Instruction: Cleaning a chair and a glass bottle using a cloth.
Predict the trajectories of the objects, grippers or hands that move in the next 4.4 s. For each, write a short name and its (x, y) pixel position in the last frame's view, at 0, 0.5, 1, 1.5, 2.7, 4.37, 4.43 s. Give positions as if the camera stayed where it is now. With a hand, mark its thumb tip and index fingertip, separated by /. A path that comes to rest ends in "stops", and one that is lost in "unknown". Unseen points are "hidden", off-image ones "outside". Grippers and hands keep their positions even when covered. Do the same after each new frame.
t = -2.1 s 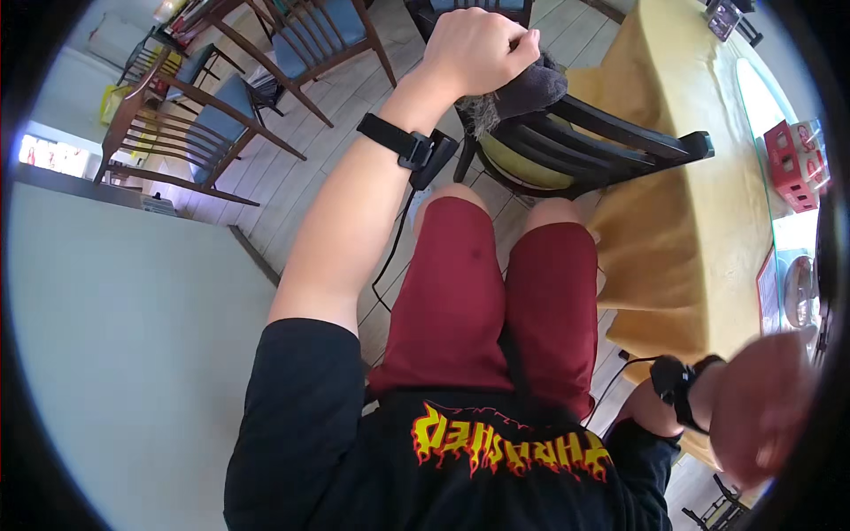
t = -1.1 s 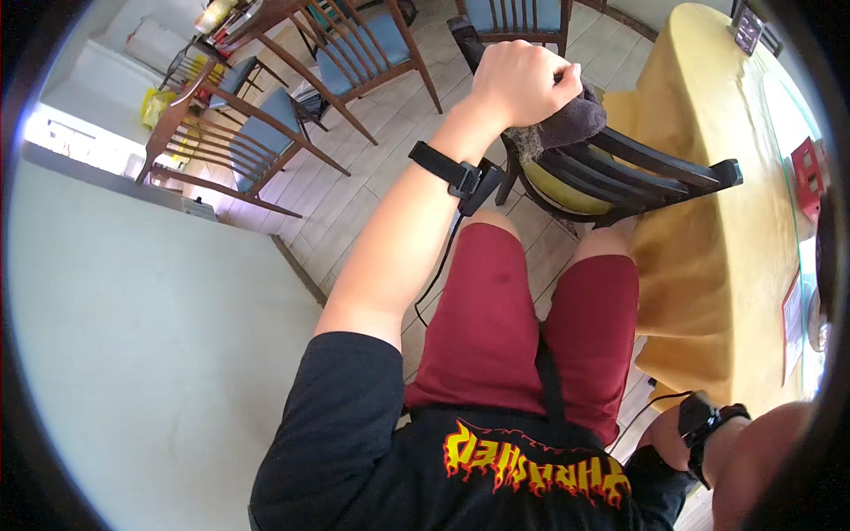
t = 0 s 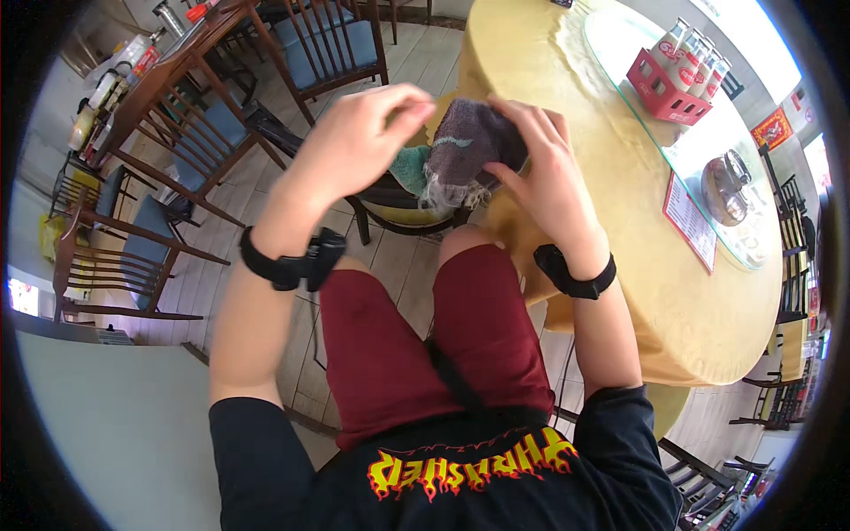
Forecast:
frayed purple-gray and teal cloth: (465, 153) (441, 164) (495, 158) (476, 141) (398, 182) (395, 137) (387, 128)
black wooden chair with green seat: (392, 189) (372, 180) (381, 186) (387, 182) (341, 185) (332, 197) (327, 196)
left hand: (423, 113)/(415, 101) (326, 119)/(320, 145) (317, 138)/(312, 157) (295, 124)/(288, 147) (382, 152)/(360, 136) (381, 152)/(380, 98) (378, 145)/(374, 89)
right hand: (492, 168)/(498, 100) (483, 167)/(464, 134) (541, 149)/(529, 115) (513, 140)/(509, 112) (405, 174)/(394, 154) (406, 130)/(401, 129) (396, 120)/(392, 111)

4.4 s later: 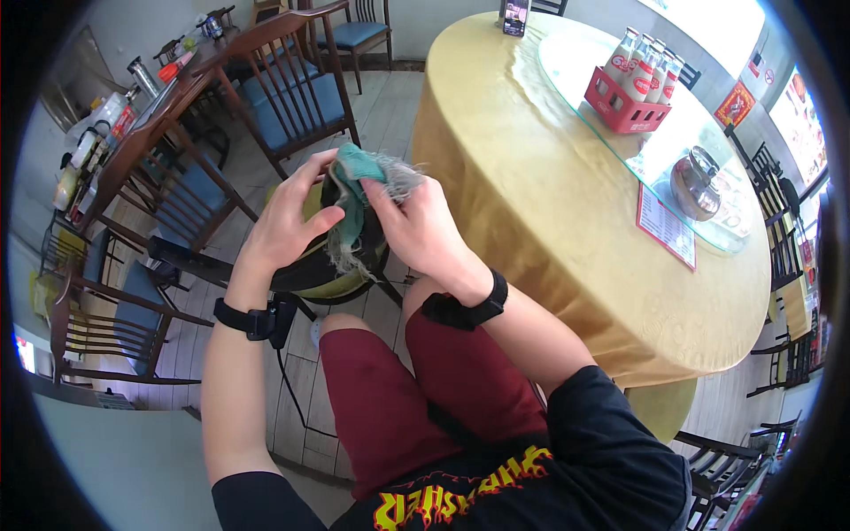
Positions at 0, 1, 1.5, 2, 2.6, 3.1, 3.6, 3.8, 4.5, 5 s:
frayed purple-gray and teal cloth: (360, 196) (349, 224) (349, 223) (349, 224) (350, 221) (358, 230) (361, 241) stops
black wooden chair with green seat: (312, 265) (295, 281) (296, 277) (296, 279) (308, 272) (310, 266) (301, 274) stops
left hand: (354, 214)/(344, 158) (326, 200)/(327, 179) (323, 201)/(325, 182) (325, 200)/(324, 179) (331, 191)/(329, 171) (341, 200)/(346, 181) (346, 201)/(345, 184) stops

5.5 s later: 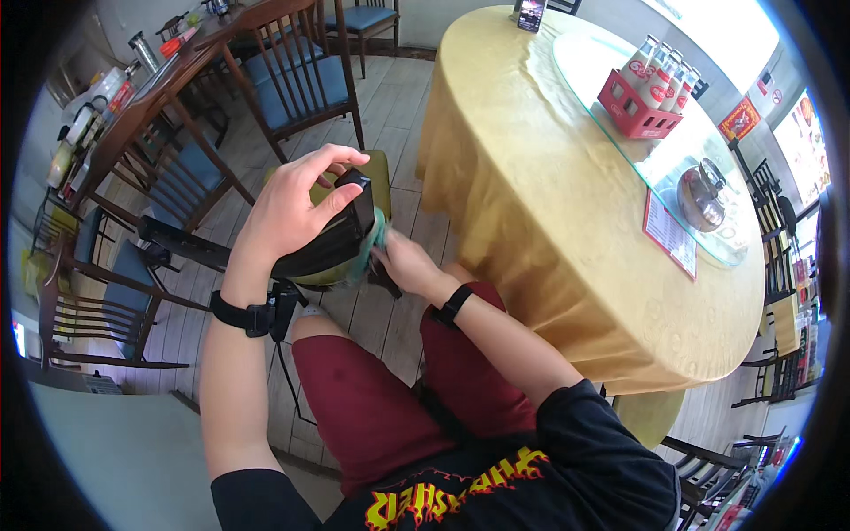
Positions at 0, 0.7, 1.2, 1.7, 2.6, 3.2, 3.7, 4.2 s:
frayed purple-gray and teal cloth: (373, 250) (379, 193) (355, 197) (356, 199) (357, 200) (333, 176) (361, 204) (373, 226)
black wooden chair with green seat: (316, 252) (321, 257) (306, 266) (303, 265) (304, 264) (308, 267) (304, 263) (315, 257)
left hand: (359, 187)/(361, 161) (373, 215)/(363, 136) (337, 185)/(333, 145) (335, 179)/(338, 138) (336, 179)/(340, 138) (328, 179)/(321, 141) (343, 177)/(334, 153) (362, 202)/(353, 158)
right hand: (374, 247)/(376, 231) (378, 190)/(384, 185) (443, 237)/(465, 163) unknown

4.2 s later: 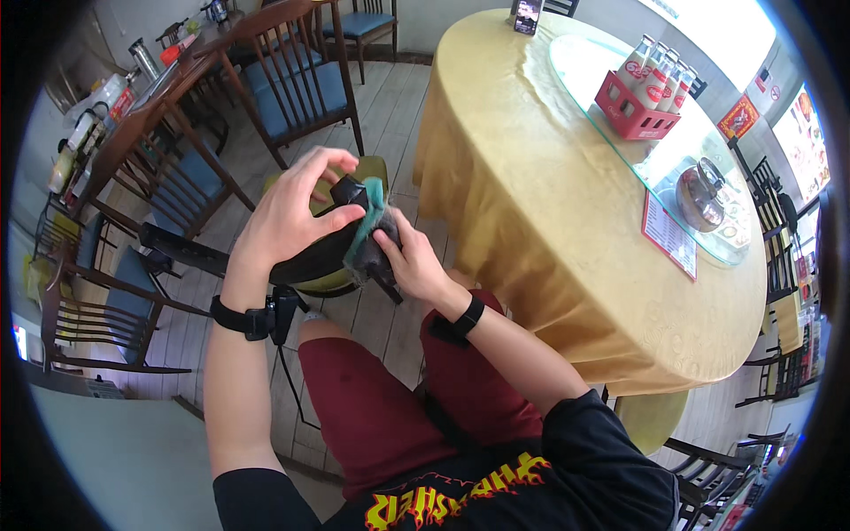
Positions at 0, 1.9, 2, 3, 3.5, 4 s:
frayed purple-gray and teal cloth: (371, 232) (366, 206) (365, 207) (364, 206) (365, 205) hidden

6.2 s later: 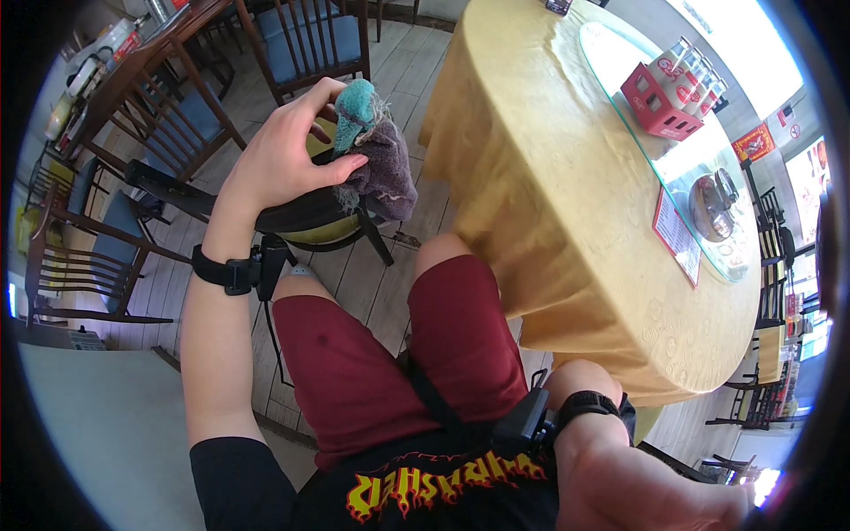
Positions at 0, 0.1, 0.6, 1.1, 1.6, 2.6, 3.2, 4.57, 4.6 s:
frayed purple-gray and teal cloth: hidden (374, 151) (361, 119) (365, 207) (377, 122) (389, 170) (380, 203) (386, 172) (386, 170)
black wooden chair with green seat: hidden (305, 216) (301, 214) (302, 197) (320, 194) (319, 174) (301, 195) (297, 187) (296, 184)

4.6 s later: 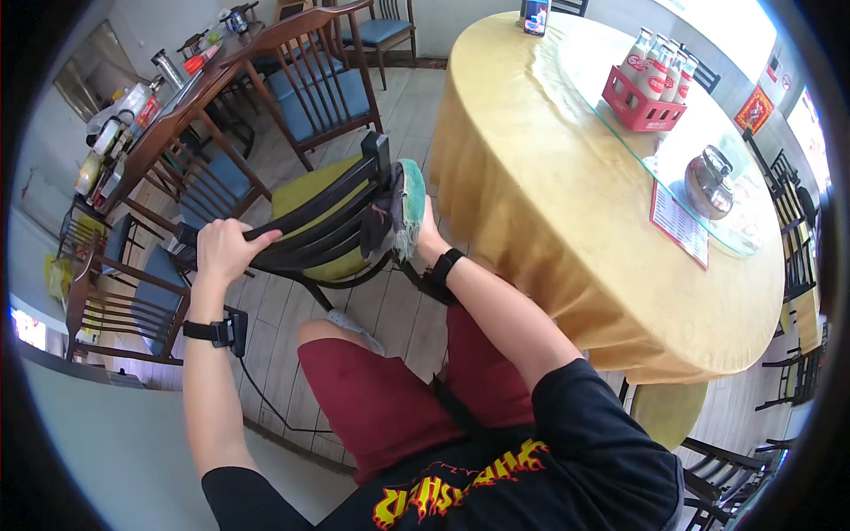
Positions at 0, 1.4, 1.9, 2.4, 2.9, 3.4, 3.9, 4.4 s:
frayed purple-gray and teal cloth: (397, 210) (229, 280) (275, 278) (308, 277) (333, 276) (335, 283) stops
black wooden chair with green seat: (325, 230) (328, 255) (329, 264) (345, 257) (364, 259) (375, 275) (383, 276) (382, 267)
left hand: (278, 235)/(247, 244) (213, 273)/(218, 238) unknown
right hand: (407, 186)/(390, 190) (354, 271)/(345, 232) (350, 247)/(354, 241) (396, 243)/(400, 235) (439, 222)/(439, 218) (464, 202)/(448, 197) (447, 206)/(437, 204) (436, 217)/(433, 217)

